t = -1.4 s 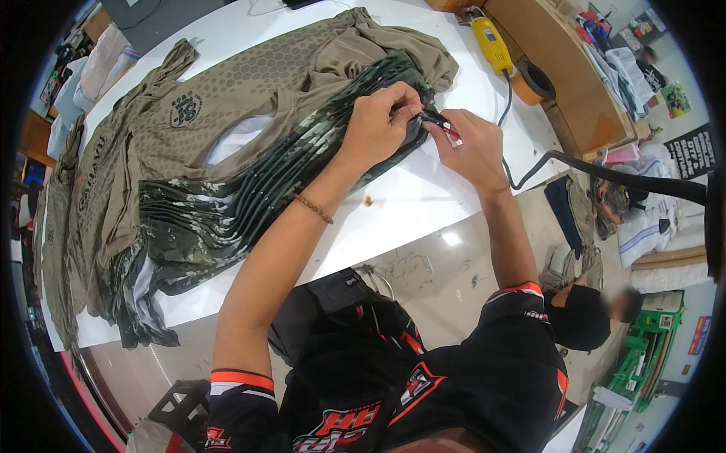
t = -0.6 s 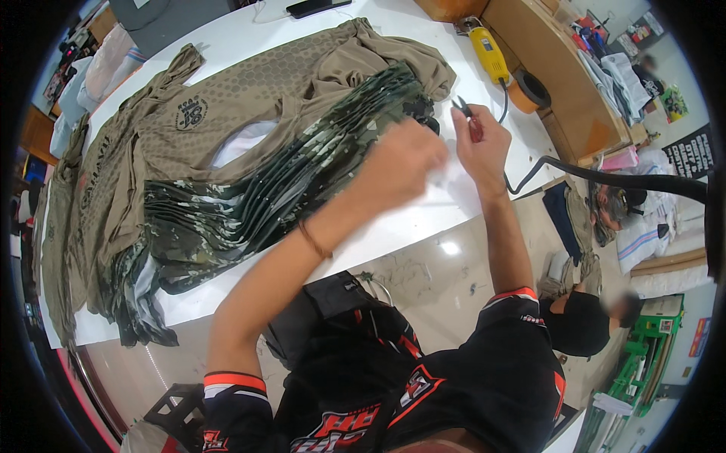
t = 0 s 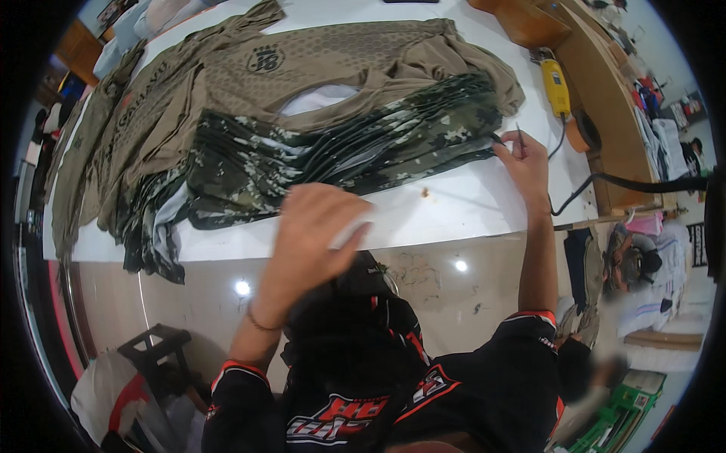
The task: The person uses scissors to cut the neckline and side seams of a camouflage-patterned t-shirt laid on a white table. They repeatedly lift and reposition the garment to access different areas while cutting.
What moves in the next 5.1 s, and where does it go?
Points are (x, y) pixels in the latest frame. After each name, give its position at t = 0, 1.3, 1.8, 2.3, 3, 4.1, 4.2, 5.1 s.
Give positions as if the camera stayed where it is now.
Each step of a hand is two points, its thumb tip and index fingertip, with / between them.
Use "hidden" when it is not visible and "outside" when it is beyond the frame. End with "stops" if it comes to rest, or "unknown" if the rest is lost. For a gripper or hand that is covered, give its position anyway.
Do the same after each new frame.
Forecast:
red-handled thread snips: (521, 144) (504, 124) (517, 99) (524, 110) (509, 95) (499, 105) (499, 106) (550, 128)
stack of tan and camouflage t-shirts: (346, 113) (333, 124) (324, 134) (317, 135) (330, 127) (324, 137) (326, 136) (321, 127)
left hand: (361, 228)/(367, 211) (218, 202)/(224, 174) (206, 196)/(201, 152) (200, 169)/(191, 141) (204, 150)/(189, 118) (251, 238)/(247, 190) (261, 240)/(257, 188) (341, 250)/(353, 202)
right hand: (500, 149)/(505, 143) (487, 134)/(490, 122) (491, 103)/(496, 97) (504, 113)/(508, 106) (494, 93)/(497, 78) (481, 109)/(482, 84) (481, 114)/(480, 90) (543, 128)/(522, 113)

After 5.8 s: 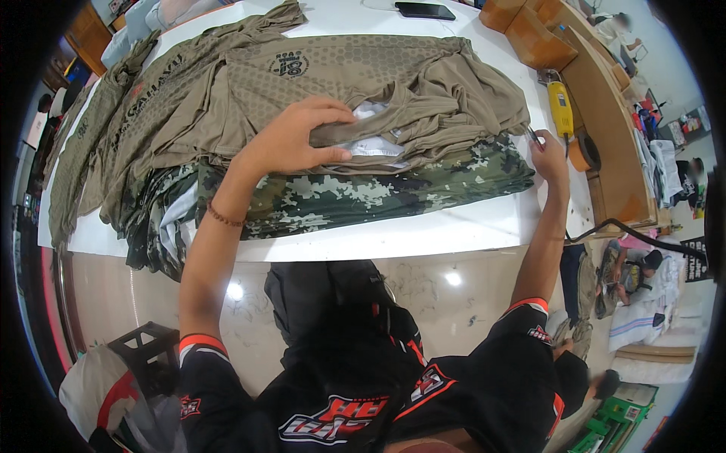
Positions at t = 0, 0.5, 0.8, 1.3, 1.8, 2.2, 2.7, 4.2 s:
red-handled thread snips: (534, 137) hidden hidden hidden hidden (541, 160) stops
stack of tan and camouflage t-shirts: (369, 134) (351, 132) (359, 128) (349, 134) (347, 128) (309, 31) (266, 85) (306, 171)
left hand: (344, 155)/(350, 116) (279, 64)/(271, 43) (320, 144)/(330, 104) (249, 50)/(232, 62) (238, 60)/(230, 55) unknown
right hand: (533, 143)/(536, 136) (541, 134)/(549, 123) (472, 83)/(472, 74) (451, 38)/(461, 49) (474, 34)/(469, 30) outside outside (313, 109)/(316, 87)

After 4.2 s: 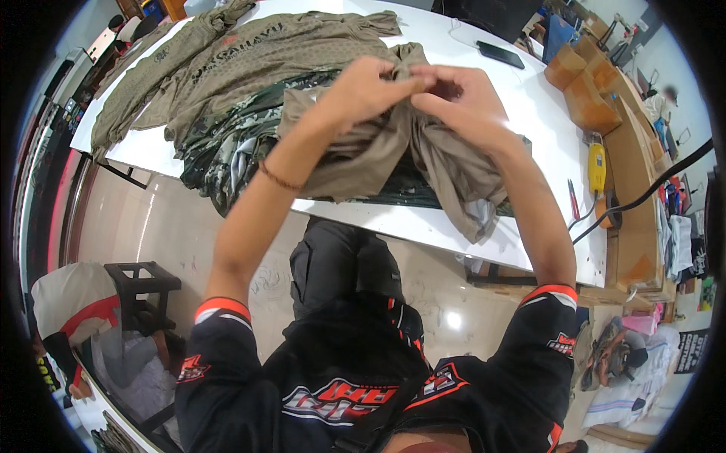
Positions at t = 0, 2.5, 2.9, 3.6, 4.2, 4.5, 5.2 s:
stack of tan and camouflage t-shirts: (403, 142) hidden outside (114, 450) stops
stack of tan and camouflage t-shirts: (250, 91) (250, 91) (250, 91) (250, 91) (291, 85) (295, 104) (273, 100)

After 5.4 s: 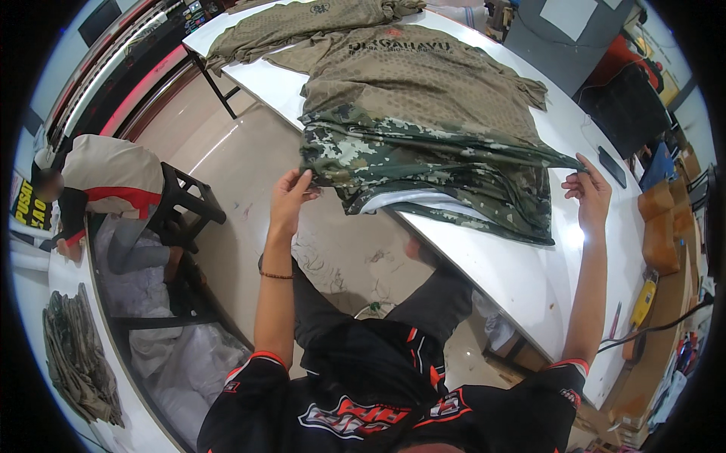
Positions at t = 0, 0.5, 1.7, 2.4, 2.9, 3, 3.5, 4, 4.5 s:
stack of tan and camouflage t-shirts: (425, 111) (424, 113) (431, 123) (419, 117) (420, 123) (422, 124) (431, 116) (432, 131) (420, 129)
left hand: (308, 173)/(310, 171) (281, 174)/(287, 167) (291, 162)/(295, 164) (286, 134)/(294, 136) (290, 148)/(301, 146) (308, 176)/(316, 176) (319, 192)/(330, 190) (271, 177)/(281, 173) (294, 149)/(290, 144)
right hand: (580, 173)/(574, 156) (577, 174)/(572, 172) (540, 205)/(544, 214) (540, 213)/(547, 218) (559, 197)/(565, 198) (555, 202)/(561, 202) (593, 149)/(598, 150) (571, 200)/(579, 203) (591, 163)/(586, 166)

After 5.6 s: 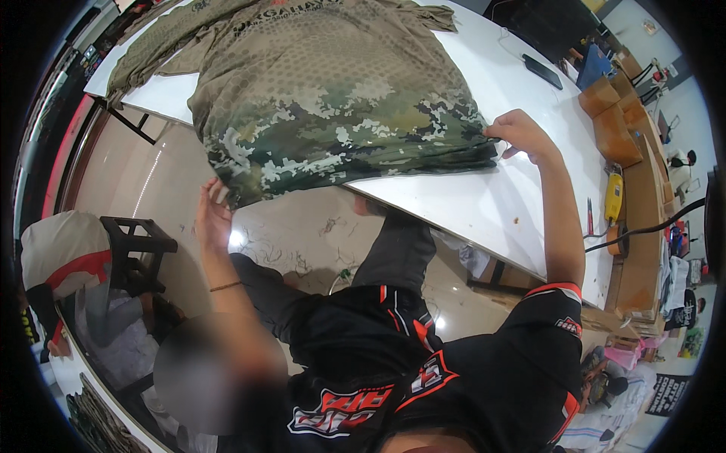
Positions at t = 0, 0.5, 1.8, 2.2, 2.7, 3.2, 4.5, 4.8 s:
stack of tan and camouflage t-shirts: (335, 85) (308, 103) (327, 85) (325, 95) (314, 96) (296, 91) (120, 355) (126, 366)
left hand: (204, 190)/(211, 182) (181, 167)/(188, 163) (200, 186)/(202, 177) (232, 195)/(231, 198) (245, 186)/(255, 176) (261, 216)/(269, 216) unknown
right hand: (486, 130)/(492, 138) (503, 109)/(503, 101) (521, 84)/(515, 90) (480, 150)/(493, 156) (498, 128)/(502, 128) (521, 66)/(518, 65) unknown

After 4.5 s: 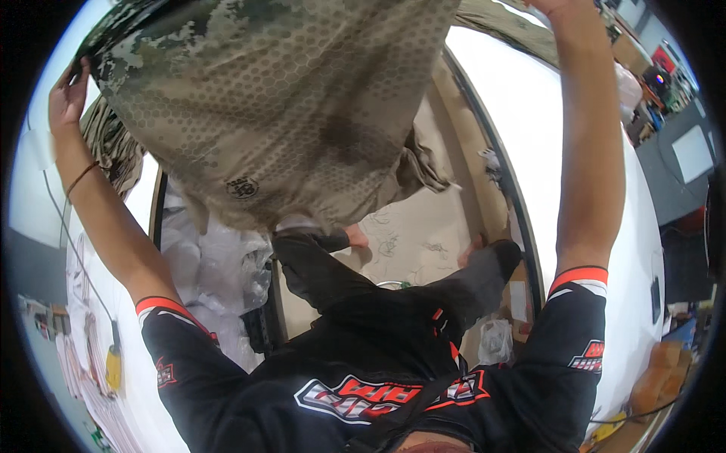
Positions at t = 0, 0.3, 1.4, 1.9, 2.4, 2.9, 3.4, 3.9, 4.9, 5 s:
stack of tan and camouflage t-shirts: (278, 102) (266, 114) hidden hidden (605, 186) (575, 192) (577, 178) (615, 161) (582, 262) (582, 262)

